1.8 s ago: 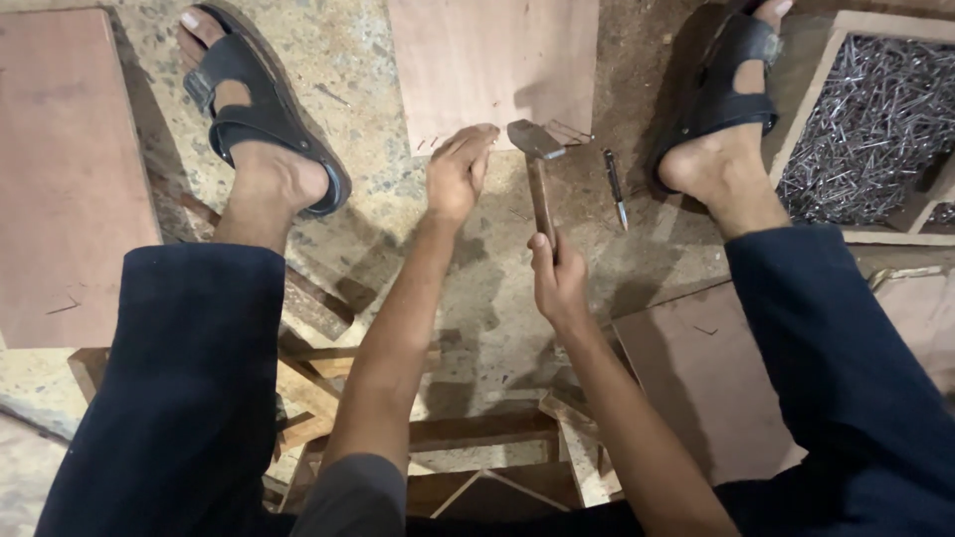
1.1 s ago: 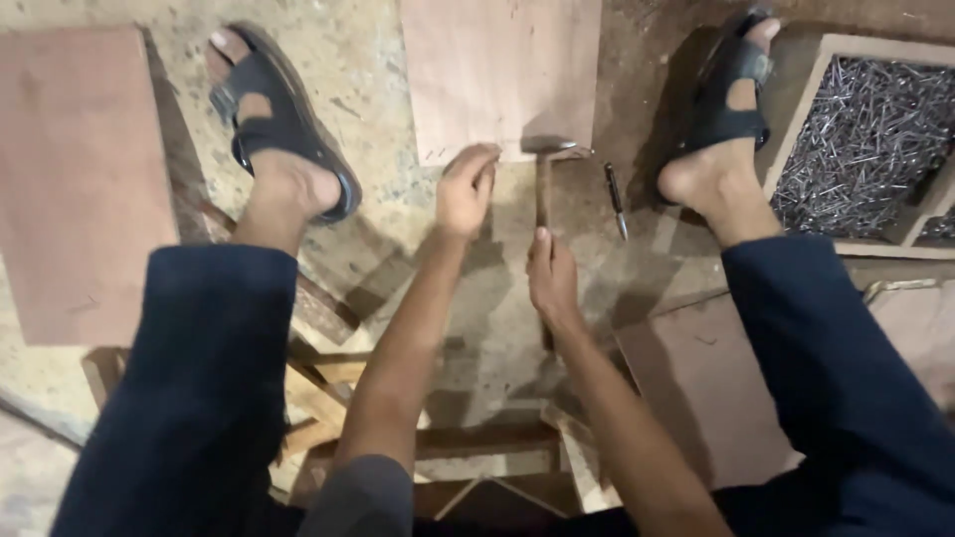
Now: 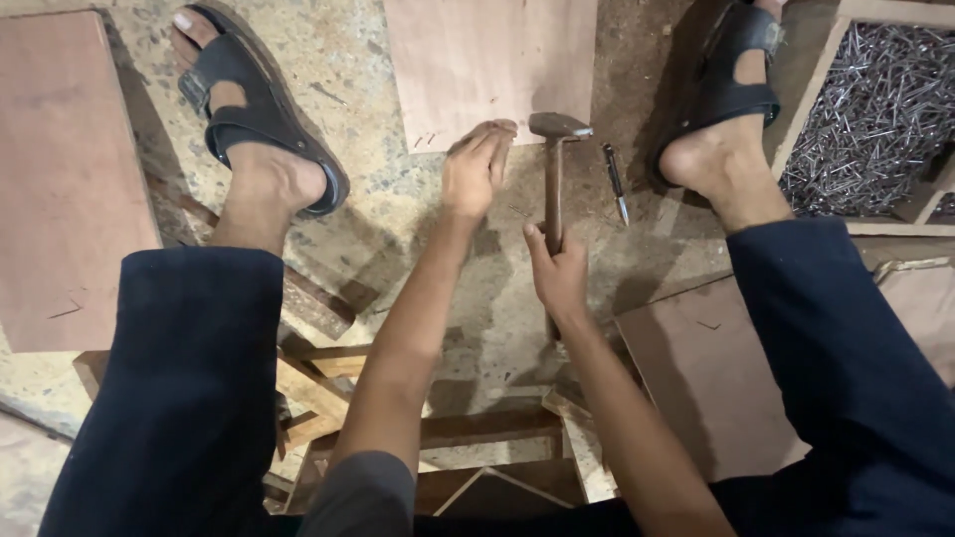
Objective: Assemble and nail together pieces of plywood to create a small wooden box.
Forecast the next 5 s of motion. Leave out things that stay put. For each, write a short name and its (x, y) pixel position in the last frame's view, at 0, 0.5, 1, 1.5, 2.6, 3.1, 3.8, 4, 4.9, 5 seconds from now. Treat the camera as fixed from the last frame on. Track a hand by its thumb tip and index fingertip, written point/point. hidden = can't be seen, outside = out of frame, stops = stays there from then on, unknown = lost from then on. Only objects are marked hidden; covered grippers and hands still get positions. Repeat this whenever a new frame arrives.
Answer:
hammer with wooden handle: (555, 206) (574, 210) (558, 283) (558, 283) (548, 236) (566, 260) (600, 195) (579, 205) (590, 201) (582, 187)
plywood panel with nails along its edges: (492, 69) (492, 69) (504, 22) (594, 111) (461, 9) stops
handful of nails: hidden hidden hidden hidden (484, 184) (534, 210) (514, 124) (518, 113) (513, 150) (535, 194)
left hand: (506, 132)/(513, 130) (503, 143)/(513, 132) (531, 155)/(545, 149) (356, 4)/(314, 2) (467, 168)/(482, 169) (532, 191)/(539, 178) (534, 119)/(534, 107) (533, 110)/(538, 99) (526, 144)/(529, 130) (532, 165)/(540, 151)
right hand: (531, 226)/(535, 235) (565, 234)/(551, 248) (580, 226)/(580, 213) (780, 118)/(760, 112) (534, 233)/(553, 223) (545, 218)/(546, 219) (580, 191)/(566, 196) (565, 210)/(553, 230) (565, 200)/(554, 226) (546, 200)/(549, 203)

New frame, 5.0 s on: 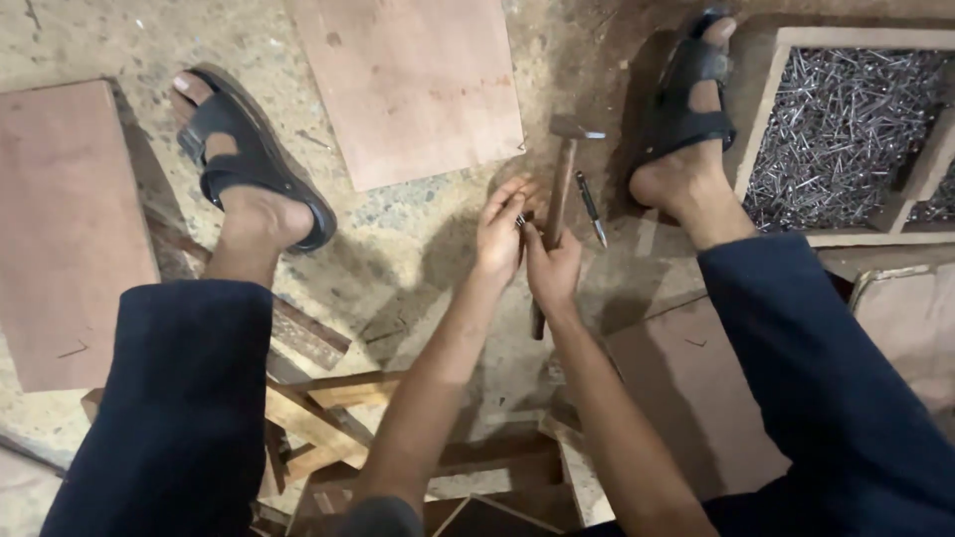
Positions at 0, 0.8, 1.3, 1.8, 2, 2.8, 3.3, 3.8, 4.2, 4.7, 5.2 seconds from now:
hammer with wooden handle: (557, 213) (577, 206) (566, 204) (570, 216) (559, 220) (562, 222) (494, 226) (475, 228) (474, 223) stops
handful of nails: (521, 221) (520, 210) (516, 213) (491, 160) (499, 156) (429, 191) (389, 210) (472, 237) stops
left hand: (516, 193)/(524, 179) (510, 188)/(523, 181) (500, 186)/(529, 185) (512, 152)/(512, 140) (516, 145)/(520, 135) (484, 151)/(486, 134) (394, 190)/(378, 174) (449, 208)/(460, 192) (444, 202)/(458, 194) (457, 206)/(472, 198) (469, 218)/(479, 214)
right hand: (530, 226)/(534, 229) (540, 216)/(543, 221) (538, 219)/(537, 226) (559, 222)/(550, 234) (556, 232)/(543, 244) (554, 230)/(544, 256) (485, 240)/(492, 235) (477, 243)/(478, 241) (476, 241)/(476, 239) (475, 238)/(479, 236) (483, 229)/(485, 233)

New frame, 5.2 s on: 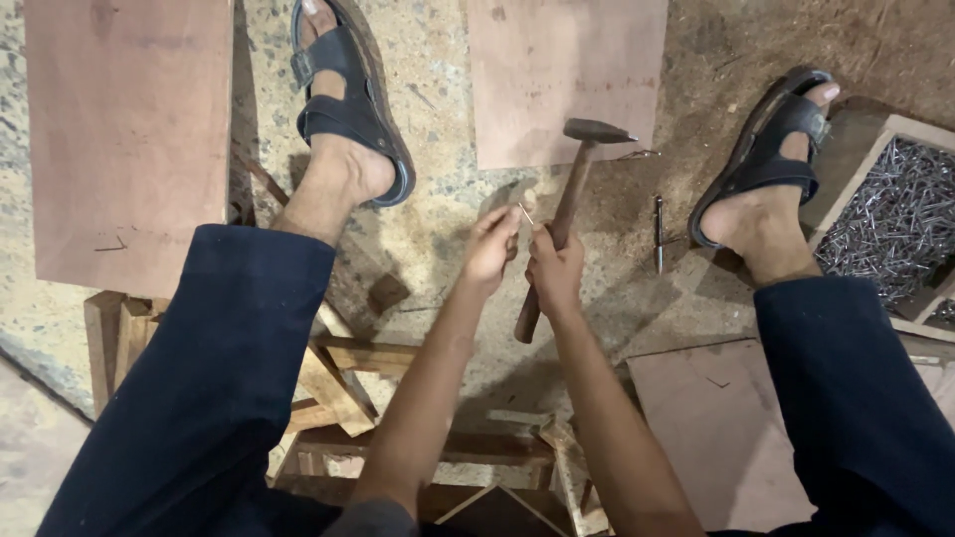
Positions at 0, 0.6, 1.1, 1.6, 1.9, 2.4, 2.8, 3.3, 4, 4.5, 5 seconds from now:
hammer with wooden handle: (566, 213) (537, 230) (523, 228) (532, 227) (537, 201) (558, 196) (547, 191) (528, 221) (546, 231) (590, 223) (589, 216)
handful of nails: (516, 224) hidden hidden (464, 193) (503, 213) (486, 218) hidden hidden (465, 168) (541, 220) (521, 174)
left hand: (517, 210)/(526, 208) (474, 148)/(478, 139) (476, 159)/(484, 144) (480, 188)/(480, 169) (496, 196)/(504, 175) (489, 197)/(496, 187) (502, 188)/(509, 180) (482, 160)/(487, 151) (486, 169)/(485, 156) (525, 193)/(536, 187) (537, 167)/(546, 160)
right hand: (536, 225)/(535, 229) (528, 240)/(522, 250) (525, 237)/(527, 250) (513, 237)/(516, 249) (511, 218)/(511, 217) (528, 214)/(529, 218) (525, 208)/(529, 226) (525, 246)/(519, 253) (537, 242)/(533, 265) (560, 238)/(561, 238) (566, 227)/(564, 232)

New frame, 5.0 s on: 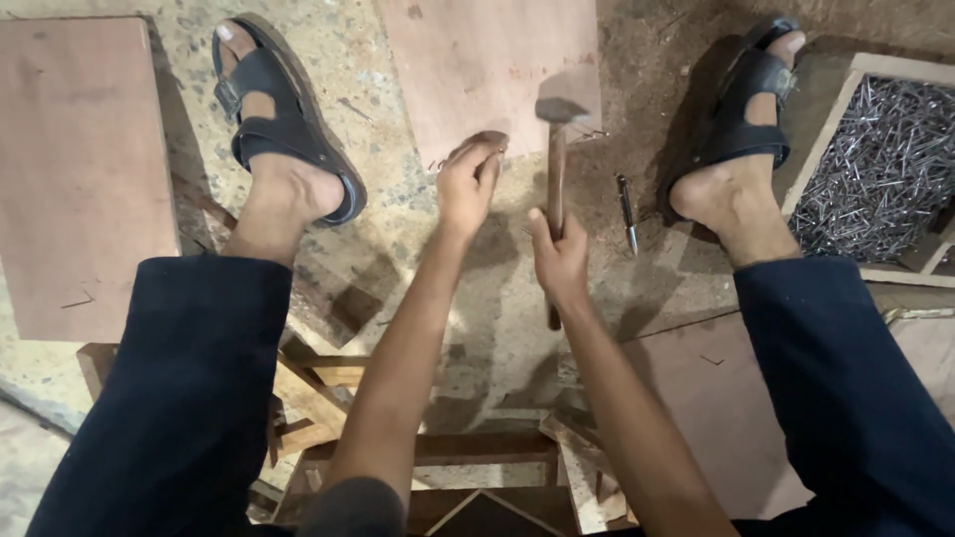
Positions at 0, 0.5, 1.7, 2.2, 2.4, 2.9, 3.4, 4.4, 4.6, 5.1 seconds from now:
hammer with wooden handle: (557, 200) (545, 213) (544, 200) (561, 193) (562, 204) (558, 213) (556, 237) (484, 230) stops
plywood panel with nails along its edges: (494, 73) (494, 73) (494, 73) (494, 73) (494, 73) (494, 73) (494, 73) (461, 13) (477, 19) (496, 30)
handful of nails: (482, 167) hidden (513, 214) (497, 216) hidden hidden hidden hidden hidden (425, 162)
left hand: (497, 157)/(505, 150) (492, 150)/(500, 139) (508, 197)/(513, 179) (524, 201)/(528, 192) (514, 162)/(515, 149) (503, 144)/(513, 136) (506, 148)/(517, 136) (435, 124)/(401, 98) (417, 93)/(406, 83) (409, 141)/(412, 126)
right hand: (534, 214)/(535, 219) (544, 239)/(530, 245) (519, 220)/(523, 217) (536, 208)/(534, 212) (539, 212)/(537, 219) (552, 236)/(533, 246) (548, 244)/(539, 268) (573, 61)/(613, 22) (592, 37)/(606, 31) (481, 149)/(467, 160)

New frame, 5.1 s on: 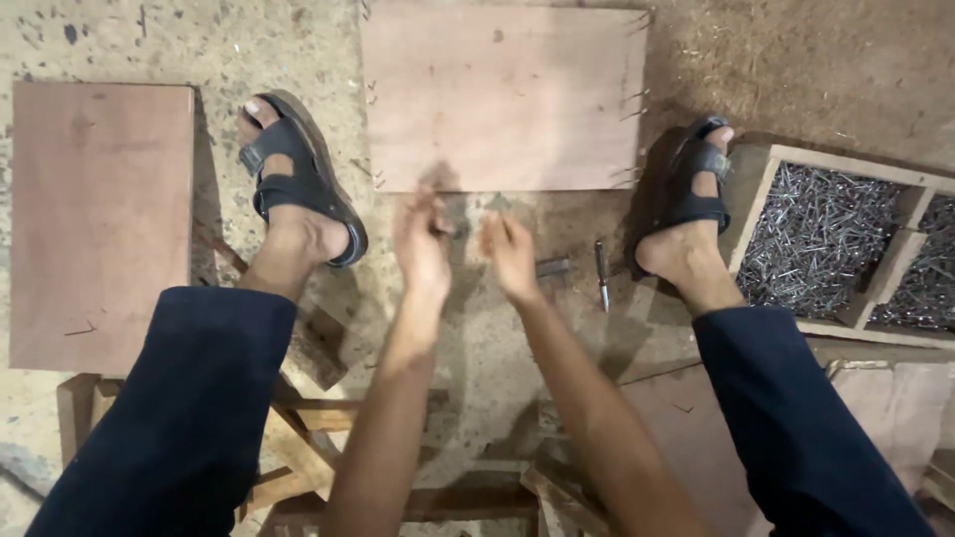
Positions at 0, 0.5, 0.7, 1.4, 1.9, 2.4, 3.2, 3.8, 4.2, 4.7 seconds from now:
hammer with wooden handle: (552, 270) (552, 270) (552, 270) (552, 270) (594, 277) (573, 265) (579, 240) (615, 230) (599, 231) (586, 259)
handful of nails: (445, 227) (508, 263) (511, 255) hidden hidden hidden (528, 263) (521, 250) hidden hidden
left hand: (430, 208)/(434, 195) (503, 240)/(510, 233) (501, 233)/(514, 232) (513, 232)/(519, 223) (510, 179)/(514, 171) (508, 183)/(512, 171) (521, 241)/(530, 226) (537, 239)/(545, 238) (530, 202)/(532, 196) (530, 188)/(534, 181)
right hand: (494, 216)/(479, 225) (521, 273)/(524, 270) (526, 265)/(531, 261) (540, 281)/(553, 273) (551, 299)/(563, 291) (553, 282)/(545, 298) (531, 267)/(535, 270) (564, 256)/(567, 270) (559, 258)/(559, 274) (571, 290)/(553, 298)

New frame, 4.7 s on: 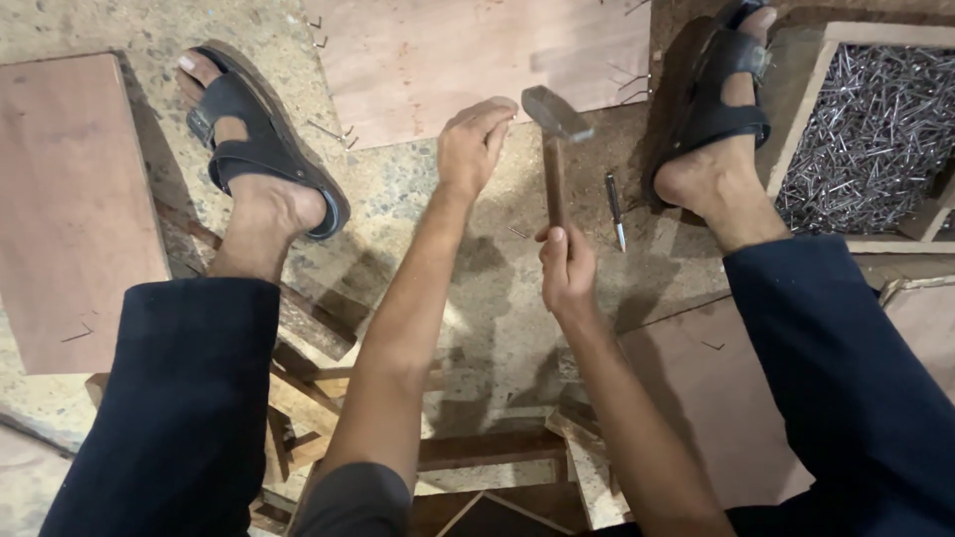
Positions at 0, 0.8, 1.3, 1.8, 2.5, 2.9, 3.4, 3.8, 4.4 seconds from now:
hammer with wooden handle: (557, 194) (567, 208) (556, 221) stops
plywood panel with nails along its edges: (482, 55) (482, 55) (501, 54) (580, 35) (149, 269) outside (10, 197) (192, 146) (204, 196)
yellowish wooden batten: (336, 382) (336, 382) (336, 382) (368, 350) (385, 333) (395, 353) (455, 373) (435, 351) (422, 347)
left hand: (507, 121)/(511, 112) (504, 120)/(510, 112) (533, 127)/(541, 122) (436, 94)/(445, 87) (246, 312)/(267, 276) (143, 327)/(180, 291) (309, 267)/(336, 273) (376, 238)/(398, 228) (495, 293)/(464, 271)
right hand: (555, 230)/(539, 240) (557, 232)/(545, 243) (561, 232)/(578, 210) (558, 96)/(552, 98) (438, 356)/(417, 313) (438, 358)/(424, 324) (477, 319)/(474, 279) (497, 267)/(471, 220) (432, 152)/(409, 126)

